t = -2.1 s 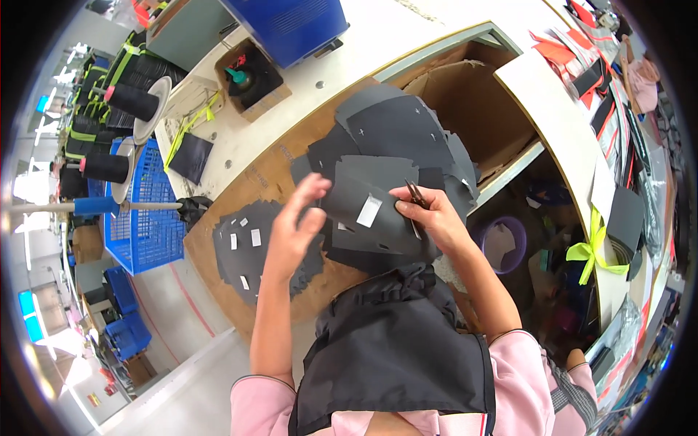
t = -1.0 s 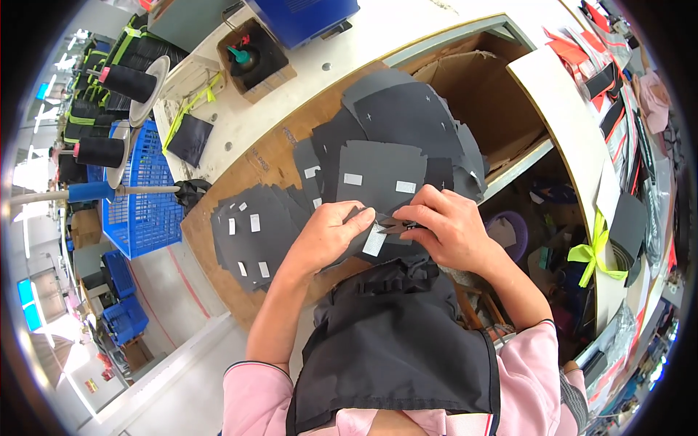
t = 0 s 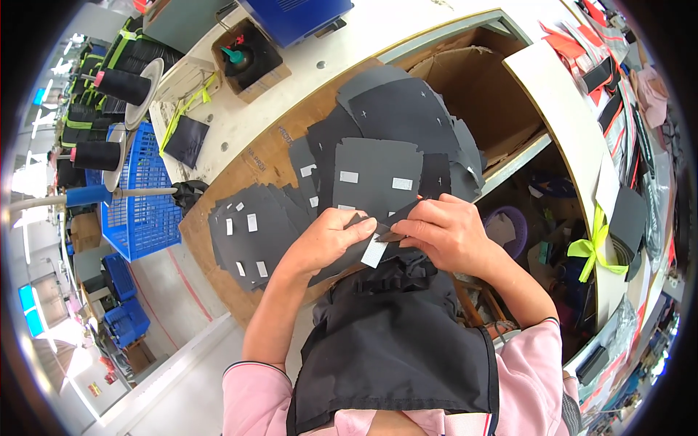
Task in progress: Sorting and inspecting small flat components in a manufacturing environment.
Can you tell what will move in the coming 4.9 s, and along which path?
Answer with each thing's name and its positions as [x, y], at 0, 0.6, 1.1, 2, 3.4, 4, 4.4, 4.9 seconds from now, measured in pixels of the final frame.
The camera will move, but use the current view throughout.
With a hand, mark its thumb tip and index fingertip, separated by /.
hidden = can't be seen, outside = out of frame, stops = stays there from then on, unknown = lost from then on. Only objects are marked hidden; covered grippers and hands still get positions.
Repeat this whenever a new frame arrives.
thread snips with orange cord: [395, 234] [427, 210] [424, 221] [441, 191] [400, 217] [400, 221] [404, 219] [419, 196]
gray fabric panel with white patches: [365, 246] [378, 242] [379, 249] [328, 250] [250, 236] stops
gray fabric panel with white patches: [375, 181] [375, 181] [375, 181] [375, 181] [365, 236] [366, 238] [370, 238] [378, 224]
left hand: [374, 223]/[374, 232] [352, 214]/[346, 188] [378, 225]/[384, 226] [298, 233]/[302, 222] [370, 201]/[372, 210] [377, 206]/[377, 212] [382, 208]/[381, 213] [375, 189]/[375, 168]
right hand: [406, 245]/[402, 228] [413, 228]/[415, 214] [415, 227]/[420, 205] [428, 202]/[432, 188] [402, 225]/[408, 208] [409, 230]/[412, 215] [413, 230]/[417, 216] [403, 201]/[402, 181]

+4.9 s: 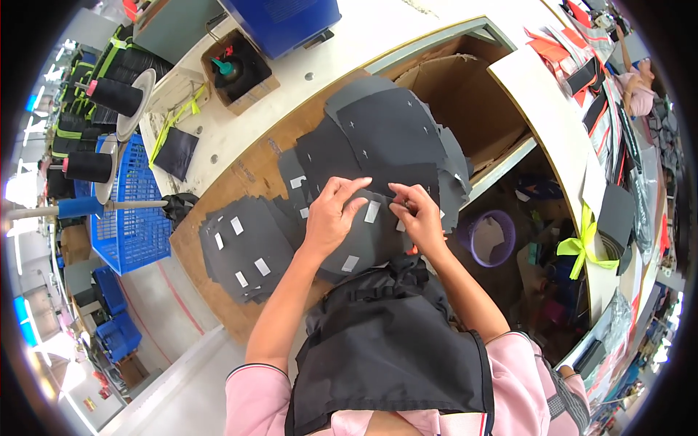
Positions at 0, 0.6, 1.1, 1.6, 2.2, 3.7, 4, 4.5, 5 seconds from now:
thread snips with orange cord: [408, 204] [403, 193] [394, 202] [403, 198] [406, 217] [412, 230] [407, 227] [407, 182] [432, 190]
gray fabric panel with white patches: [369, 233] [353, 223] [354, 231] [357, 236] [352, 252] [347, 244] [355, 234] [350, 195] [364, 228]
left hand: [365, 199]/[364, 179] [328, 180]/[328, 176] [327, 192]/[327, 177] [367, 213]/[370, 200] [375, 227]/[376, 229] [372, 210]/[364, 226] [367, 201]/[366, 216] [309, 218]/[328, 207] [335, 211]/[336, 209]
right hand: [392, 209]/[391, 190] [400, 200]/[397, 192] [393, 211]/[395, 204] [397, 207]/[398, 201] [396, 229]/[401, 220] [409, 235]/[413, 223] [404, 232]/[409, 219] [394, 189]/[381, 187] [420, 198]/[410, 186]

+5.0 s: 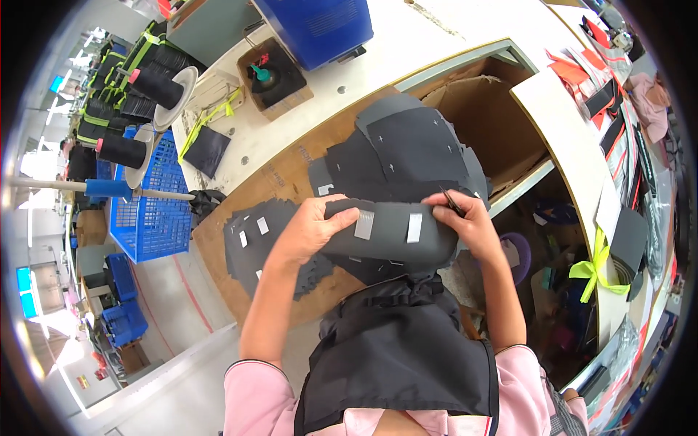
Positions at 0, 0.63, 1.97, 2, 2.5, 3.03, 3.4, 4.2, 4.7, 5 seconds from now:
thread snips with orange cord: [453, 204] [400, 228] [408, 247] [408, 247] [405, 246] [412, 215] [373, 298] [429, 226] [417, 247] [417, 252]
gray fabric panel with white patches: [387, 234] [369, 247] [382, 264] [382, 263] [364, 265] [276, 247] stops
gray fabric panel with white patches: [425, 196] [425, 196] [425, 196] [425, 196] [425, 196] [410, 223] [374, 229] [375, 262] [371, 269] [370, 268]
left hand: [361, 216]/[362, 215] [366, 215]/[375, 220] [379, 240]/[388, 242] [378, 240]/[388, 242] [370, 242]/[377, 244] [294, 214]/[282, 190] [375, 222]/[372, 204] [382, 224]/[381, 223] [380, 226]/[384, 229] [380, 225]/[386, 229]
right hand: [441, 211]/[432, 199] [403, 234]/[408, 218] [420, 254]/[415, 238] [420, 255]/[416, 238] [414, 254]/[413, 239] [411, 226]/[422, 216] [382, 285]/[387, 281] [415, 238]/[425, 218] [416, 255]/[422, 238] [417, 256]/[424, 239]

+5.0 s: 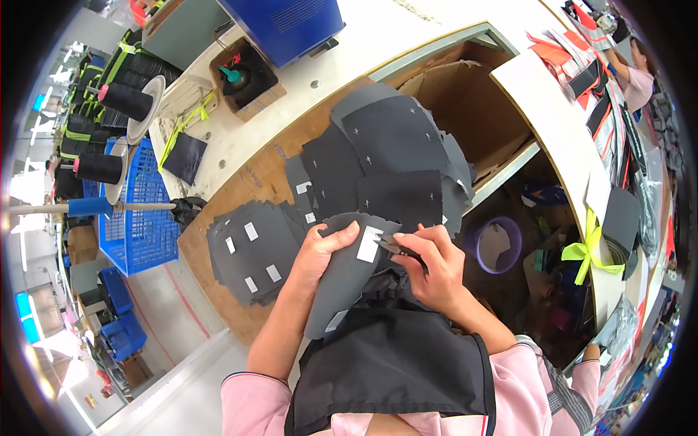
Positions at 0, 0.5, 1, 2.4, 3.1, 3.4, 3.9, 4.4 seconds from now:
thread snips with orange cord: [397, 247] [414, 224] [396, 211] [414, 218] [405, 219] [403, 217] [403, 217] [436, 223]
gray fabric panel with white patches: [345, 270] [338, 268] [367, 225] [363, 256] [355, 257] [364, 254] [360, 248] [366, 217]
left hand: [356, 223]/[363, 225] [351, 222]/[356, 222] [355, 217]/[337, 167] [371, 206]/[378, 217] [370, 210]/[372, 219] [372, 205]/[377, 215] [366, 195]/[368, 209] [346, 181]/[353, 178]
right hand: [398, 252]/[402, 234] [400, 237]/[406, 209] [390, 222]/[391, 210] [413, 226]/[416, 209] [415, 230]/[416, 214] [409, 230]/[411, 217] [404, 228]/[410, 213] [428, 207]/[401, 204]

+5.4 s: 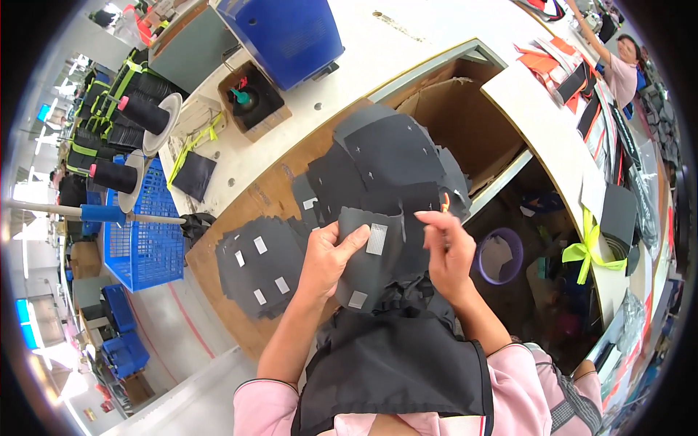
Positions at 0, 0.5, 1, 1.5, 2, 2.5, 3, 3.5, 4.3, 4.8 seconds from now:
thread snips with orange cord: [443, 231] [399, 236] [406, 237] [414, 239] [415, 244] [413, 228] [396, 227] [387, 245] [423, 197] [414, 260]
gray fabric panel with white patches: [368, 258] [364, 264] [366, 264] [362, 259] [361, 259] [362, 265] [378, 272] [352, 267] [271, 265] [261, 275]
gray fabric panel with white patches: hidden hidden hidden hidden hidden hidden hidden hidden [400, 226] [378, 224]
left hand: [368, 228]/[373, 229] [368, 231]/[376, 232] [374, 232]/[381, 235] [372, 232]/[376, 234] [371, 231]/[379, 236] [344, 232]/[352, 230] [365, 250]/[364, 239] [359, 240]/[367, 244] [255, 247]/[244, 229] [357, 230]/[368, 224]
right hand: [424, 229]/[420, 213] [405, 243]/[406, 225] [413, 246]/[411, 225] [417, 252]/[414, 234] [416, 257]/[411, 238] [399, 244]/[397, 235] [383, 241]/[383, 239] [397, 255]/[393, 237] [425, 204]/[427, 181] [409, 254]/[415, 246]

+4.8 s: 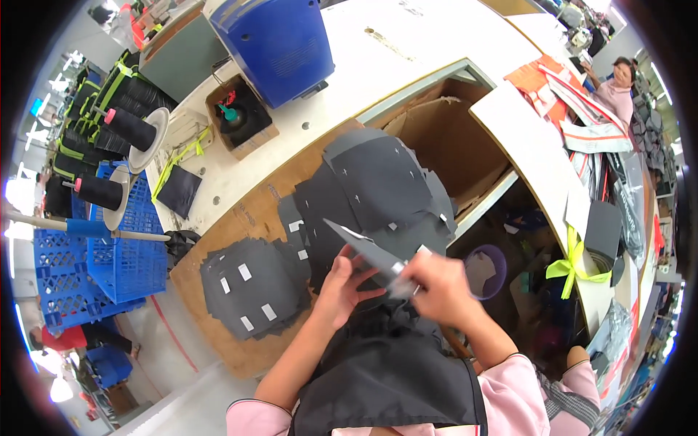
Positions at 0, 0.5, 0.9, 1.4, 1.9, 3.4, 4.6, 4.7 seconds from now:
thread snips with orange cord: [405, 288] [393, 257] [393, 269] [392, 275] [390, 279] [394, 251] [388, 285] [386, 288]
gray fabric panel with white patches: [369, 251] [351, 281] [354, 294] [363, 296] [358, 301] [372, 309] [345, 309] [345, 309]
left hand: [348, 255]/[358, 248] [355, 260]/[357, 255] [353, 258]/[360, 266] [364, 264]/[364, 274] [367, 272]/[370, 278] [362, 285]/[362, 278] [353, 277]/[361, 284] [351, 276]/[359, 281]
right hand: [400, 282]/[406, 274] [383, 262]/[378, 238] [390, 272]/[396, 252] [401, 283]/[400, 264] [404, 288]/[403, 274] [377, 265]/[376, 263] [391, 293]/[390, 278] [387, 291]/[389, 277]

